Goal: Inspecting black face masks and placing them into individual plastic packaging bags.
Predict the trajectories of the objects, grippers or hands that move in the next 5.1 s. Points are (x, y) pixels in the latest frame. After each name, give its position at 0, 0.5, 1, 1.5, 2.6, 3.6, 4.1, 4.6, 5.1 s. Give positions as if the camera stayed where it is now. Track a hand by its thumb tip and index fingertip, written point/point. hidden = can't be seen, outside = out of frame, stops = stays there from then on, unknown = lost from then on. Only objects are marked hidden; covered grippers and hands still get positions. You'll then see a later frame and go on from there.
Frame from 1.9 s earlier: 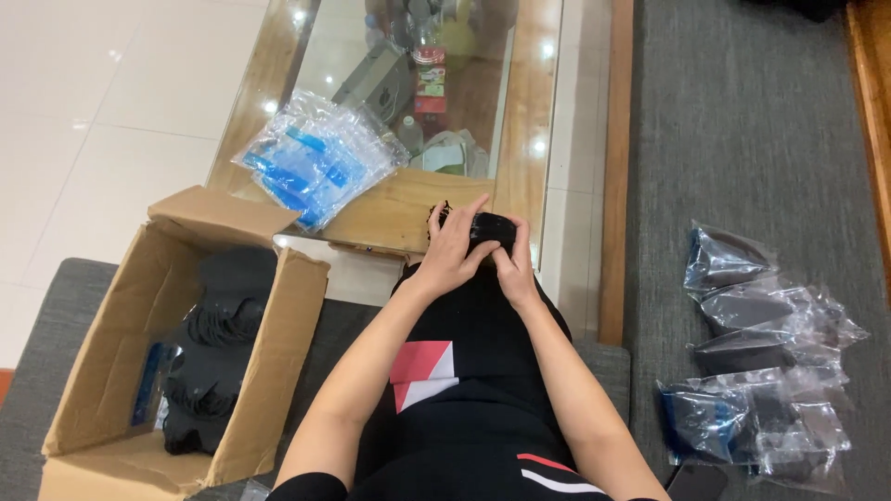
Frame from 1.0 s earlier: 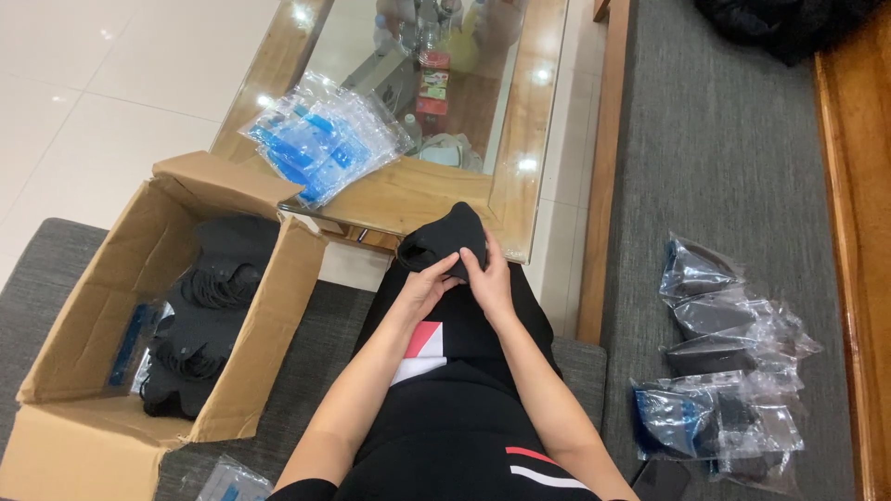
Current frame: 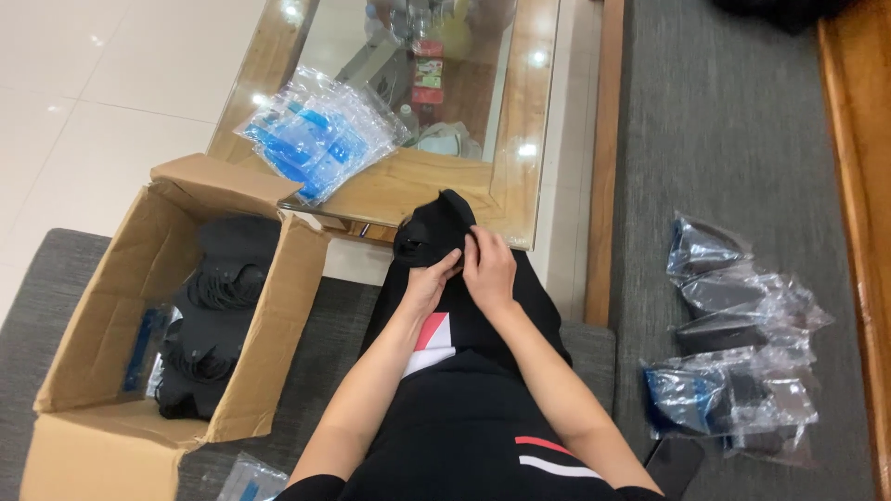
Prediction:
black face mask: (454, 217) (506, 198) (507, 197) (505, 196) (505, 196) hidden hidden hidden hidden
black face mask: hidden hidden hidden hidden (457, 218) (503, 191) (503, 198) (511, 196) (511, 196)
left hand: (461, 251)/(445, 231) (444, 244)/(430, 228) (452, 250)/(434, 229) (457, 250)/(438, 228) (461, 250)/(447, 233) (445, 244)/(433, 229) (449, 243)/(436, 228) (456, 242)/(440, 225) (456, 239)/(441, 223)
right hand: (469, 238)/(469, 229) (518, 215)/(521, 215) (505, 230)/(513, 216) (480, 230)/(490, 210) (461, 247)/(471, 229) (520, 216)/(519, 211) (520, 220)/(533, 209) (477, 227)/(477, 214) (461, 240)/(468, 209)

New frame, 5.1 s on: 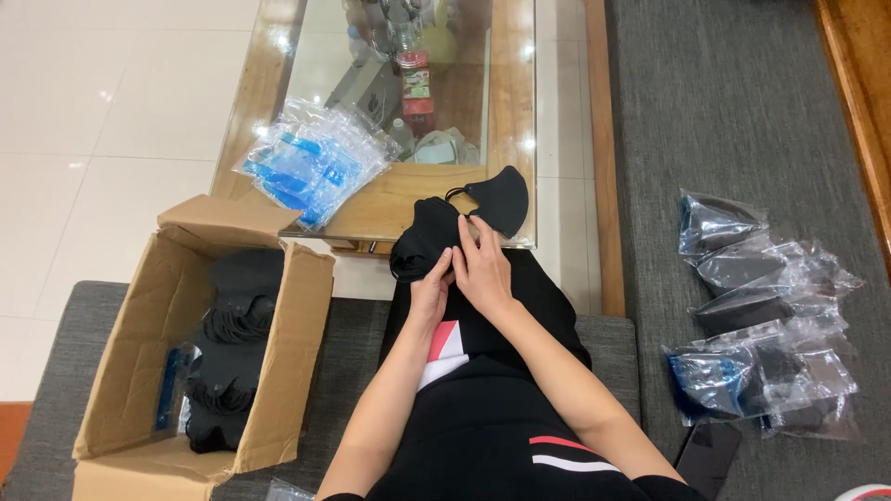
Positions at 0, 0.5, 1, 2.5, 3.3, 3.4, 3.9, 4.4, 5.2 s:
black face mask: hidden hidden (453, 226) (504, 186) (485, 191) stops
black face mask: hidden hidden hidden hidden hidden hidden hidden (440, 224) (469, 196)
right hand: (457, 248)/(460, 216) (459, 248)/(455, 220) (455, 246)/(469, 238) (523, 207)/(535, 192) (459, 241)/(469, 202) (460, 242)/(466, 205) (462, 243)/(462, 218) (457, 247)/(456, 239) (499, 206)/(504, 201)

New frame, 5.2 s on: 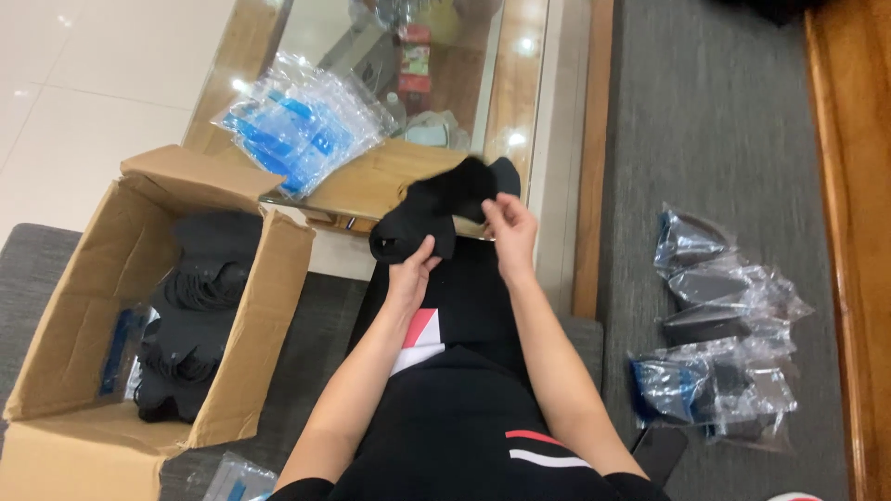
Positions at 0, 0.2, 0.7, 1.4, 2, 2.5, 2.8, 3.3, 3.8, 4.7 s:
black face mask: (459, 189) (487, 184) (487, 187) (488, 190) (488, 190) (488, 190) (488, 190) (488, 190) hidden hidden
black face mask: hidden hidden hidden hidden hidden hidden (430, 216) (429, 215) (486, 177) (492, 192)
right hand: (487, 203)/(493, 198) (504, 203)/(506, 200) (506, 204)/(512, 197) (484, 213)/(489, 201) (450, 235)/(458, 204) (445, 238)/(452, 208) (443, 236)/(448, 234) (454, 232)/(456, 226) (504, 200)/(506, 196) (451, 234)/(464, 210)

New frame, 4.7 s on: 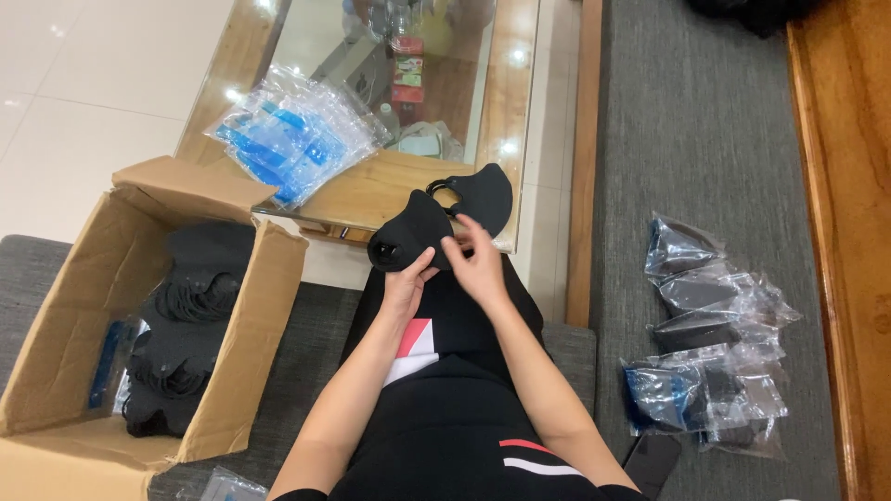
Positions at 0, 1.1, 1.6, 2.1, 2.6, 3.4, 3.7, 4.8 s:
black face mask: hidden (426, 228) (430, 227) (427, 240) (485, 195) stops
left hand: (435, 249)/(417, 228) (438, 248)/(424, 236) (442, 253)/(423, 234) (438, 251)/(420, 232) (432, 249)/(415, 233) (432, 251)/(411, 230) (433, 252)/(411, 231) (448, 257)/(437, 242)
right hand: (443, 240)/(456, 216) (440, 252)/(441, 232) (448, 249)/(449, 243) (457, 238)/(446, 233) (500, 212)/(506, 208) (499, 213)/(509, 201) (497, 215)/(511, 200) (447, 241)/(455, 205)

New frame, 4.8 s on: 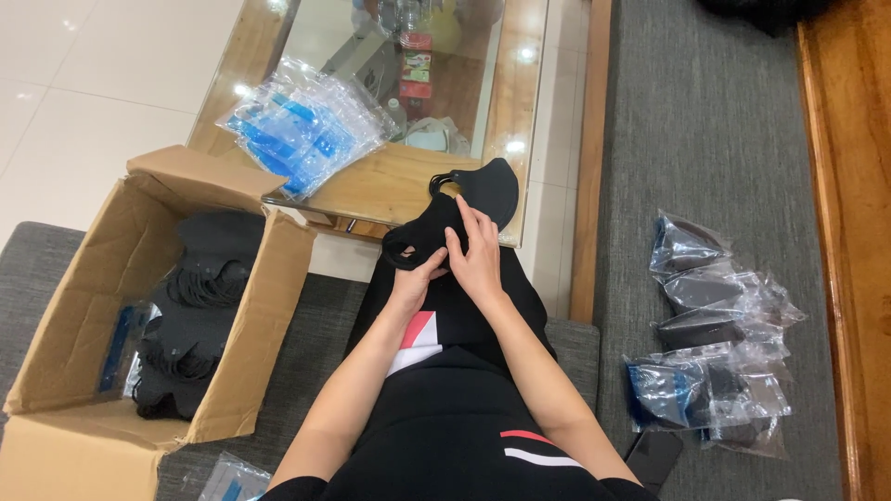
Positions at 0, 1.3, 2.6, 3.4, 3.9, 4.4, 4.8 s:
black face mask: hidden (432, 220) (492, 193) (492, 193) (492, 193) (492, 193) hidden
black face mask: hidden hidden hidden hidden (432, 219) (424, 232) (486, 188)
left hand: (450, 247)/(439, 232) (441, 244)/(423, 225) (438, 246)/(419, 225) (442, 246)/(431, 230) (440, 244)/(431, 231) (443, 247)/(428, 228) (433, 246)/(416, 228)
right hand: (449, 230)/(458, 195) (459, 225)/(452, 222) (455, 223)/(468, 207) (445, 242)/(457, 209) (442, 247)/(440, 236) (452, 237)/(449, 230) (496, 215)/(503, 208)

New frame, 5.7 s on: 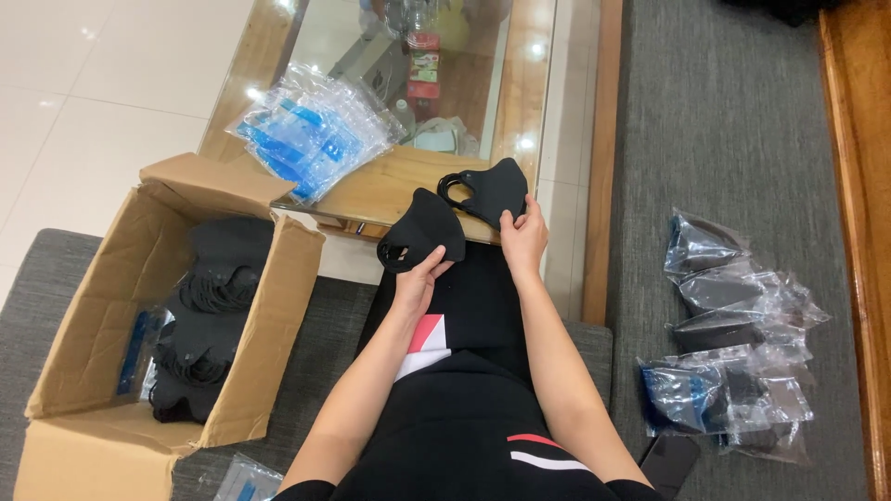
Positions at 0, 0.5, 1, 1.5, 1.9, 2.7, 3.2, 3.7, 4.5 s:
stack of black face masks: (423, 231) (424, 230) (431, 231) (426, 232) (420, 242) (420, 250) (418, 240) (421, 240) (424, 231)
black face mask: hidden hidden hidden hidden (438, 223) (440, 232) (437, 221) (437, 219) (496, 187)
left hand: (445, 248)/(428, 226) (444, 249)/(426, 226) (452, 246)/(437, 226) (452, 244)/(442, 231) (452, 245)/(444, 234) (459, 251)/(454, 239) (447, 242)/(439, 231) (441, 242)/(430, 226) (444, 245)/(427, 225)
right hand: (508, 215)/(527, 199) (509, 211)/(528, 198) (462, 237)/(468, 214) (455, 245)/(465, 209) (454, 242)/(454, 232) (454, 219)/(450, 209) (455, 244)/(455, 236) (470, 227)/(473, 217) (510, 212)/(525, 205)

